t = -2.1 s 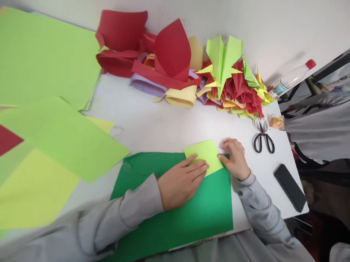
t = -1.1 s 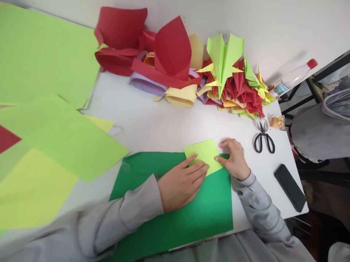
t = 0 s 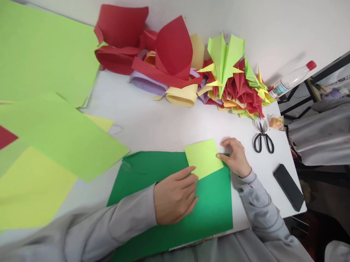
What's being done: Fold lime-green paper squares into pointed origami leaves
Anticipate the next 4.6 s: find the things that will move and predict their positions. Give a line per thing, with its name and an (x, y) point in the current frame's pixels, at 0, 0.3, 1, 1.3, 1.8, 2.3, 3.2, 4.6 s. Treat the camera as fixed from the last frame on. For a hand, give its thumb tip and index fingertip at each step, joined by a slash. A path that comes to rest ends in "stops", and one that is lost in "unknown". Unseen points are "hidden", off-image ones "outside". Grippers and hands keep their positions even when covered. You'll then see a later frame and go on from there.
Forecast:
small folded lime-green paper square: (204, 159) (205, 159) (204, 158) (204, 155) (200, 165) (199, 167) (197, 168) (195, 168)
left hand: (200, 199)/(196, 193) (200, 194)/(191, 196) (198, 190)/(188, 192) (190, 163)/(185, 161) (191, 170)/(191, 155) (192, 172)/(194, 158) (189, 171)/(191, 153) (192, 165)/(194, 146)
right hand: (218, 154)/(222, 148) (218, 153)/(218, 148) (214, 158)/(208, 153) (211, 165)/(208, 164) (213, 157)/(214, 150) (209, 166)/(205, 168) (210, 170)/(201, 160) (205, 175)/(195, 169)

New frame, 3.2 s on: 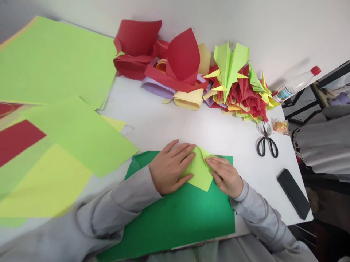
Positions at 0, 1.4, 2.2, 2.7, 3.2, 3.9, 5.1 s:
left hand: (193, 172)/(196, 155) (196, 166)/(199, 148) (197, 166)/(201, 150) (197, 167)/(200, 152) (203, 172)/(200, 153) stops
right hand: (213, 172)/(205, 161) (208, 176)/(199, 170) (208, 176)/(201, 169) (206, 178)/(199, 170) (201, 186)/(200, 168) (200, 185)/(200, 169) (205, 175)/(204, 171)

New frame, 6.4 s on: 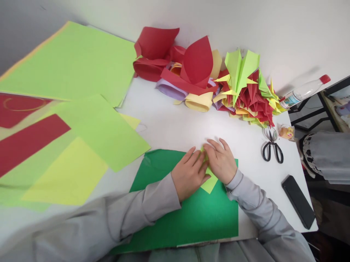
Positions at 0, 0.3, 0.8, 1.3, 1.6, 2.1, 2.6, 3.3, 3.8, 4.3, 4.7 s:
small folded lime-green paper square: (210, 175) (211, 171) (210, 171) (211, 169) (212, 169) (206, 170) (204, 171) (201, 197) (210, 186) (216, 181) (215, 182)
left hand: (211, 173)/(208, 161) (211, 173)/(208, 161) (211, 173)/(209, 158) (209, 173)/(209, 159) (209, 173)/(208, 158) (209, 173)/(204, 145) (203, 160)/(201, 159) (207, 183)/(200, 190) (203, 178)/(191, 188) (200, 174)/(192, 182) (199, 175)/(186, 181)
right hand: (208, 153)/(200, 148) (214, 151)/(206, 144) (217, 167)/(208, 159) (227, 181)/(218, 177) (224, 169)/(222, 161) (211, 168)/(217, 162) (212, 167)/(212, 158) (205, 183)/(212, 186) (216, 174)/(227, 177) (224, 170)/(223, 172) (223, 170)/(234, 171)

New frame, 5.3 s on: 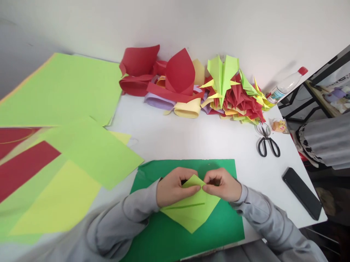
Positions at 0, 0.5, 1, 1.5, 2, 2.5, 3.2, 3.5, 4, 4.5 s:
small folded lime-green paper square: (192, 205) (195, 206) (205, 193) (208, 187) (215, 180) (212, 167) (212, 170) (209, 181) (210, 177) (208, 166)
left hand: (201, 187)/(190, 194) (201, 188)/(188, 197) (200, 184)/(178, 188) (200, 180)/(181, 190) (198, 177)/(188, 187) (195, 166)/(187, 177) (196, 171)/(181, 181) (198, 177)/(184, 186) (201, 179)/(191, 188) (194, 164)/(189, 177)
right hand: (199, 190)/(207, 190) (202, 189)/(209, 191) (212, 178)/(217, 180) (217, 175)/(221, 177) (225, 167)/(227, 168) (217, 171)/(216, 164) (217, 164)/(220, 167) (214, 168)/(219, 172) (216, 167)/(215, 165) (212, 171)/(211, 164)

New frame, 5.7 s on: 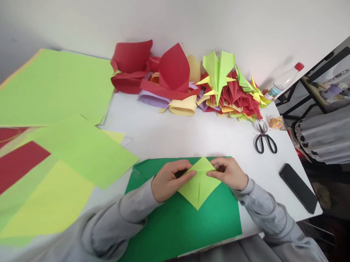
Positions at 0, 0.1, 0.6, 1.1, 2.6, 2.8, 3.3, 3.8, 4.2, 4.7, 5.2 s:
small folded lime-green paper square: (200, 183) (201, 184) (201, 190) (201, 190) (204, 187) (204, 189) (204, 189) (205, 187) (206, 187) (206, 189) (198, 192)
left hand: (196, 171)/(191, 179) (194, 170)/(190, 179) (193, 170)/(193, 175) (194, 169)/(193, 173) (212, 201)/(201, 184) (211, 200)/(202, 178) (211, 199)/(204, 176) (206, 195)/(204, 175) (208, 195)/(203, 175) (209, 194)/(205, 173) (198, 176)/(196, 183)
right hand: (205, 175)/(206, 171) (206, 171)/(208, 172) (207, 171)/(206, 173) (210, 171)/(209, 174) (206, 178)/(205, 177) (206, 180)/(205, 179) (205, 178)/(206, 181) (214, 173)/(212, 174) (224, 169)/(215, 170) (209, 176)/(214, 175) (200, 176)/(208, 183)

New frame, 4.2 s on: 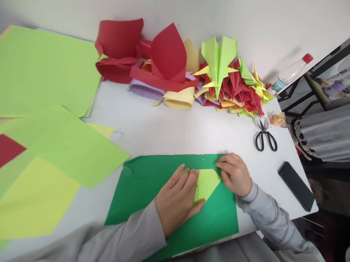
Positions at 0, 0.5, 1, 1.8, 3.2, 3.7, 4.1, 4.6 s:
small folded lime-green paper square: (203, 186) (203, 187) (194, 192) (192, 202) (196, 192) (199, 191) (199, 186) (199, 187)
left hand: (205, 194)/(200, 173) (206, 193)/(202, 171) (195, 175)/(192, 182) (194, 181)/(186, 187) (193, 178)/(169, 179) (191, 171)/(174, 177) (193, 169)/(175, 176) (191, 170)/(178, 179)
right hand: (222, 167)/(213, 168) (206, 174)/(211, 173) (196, 175)/(205, 182) (194, 183)/(197, 187) (211, 164)/(216, 175) (209, 167)/(218, 172) (208, 165)/(217, 170) (207, 167)/(212, 173)

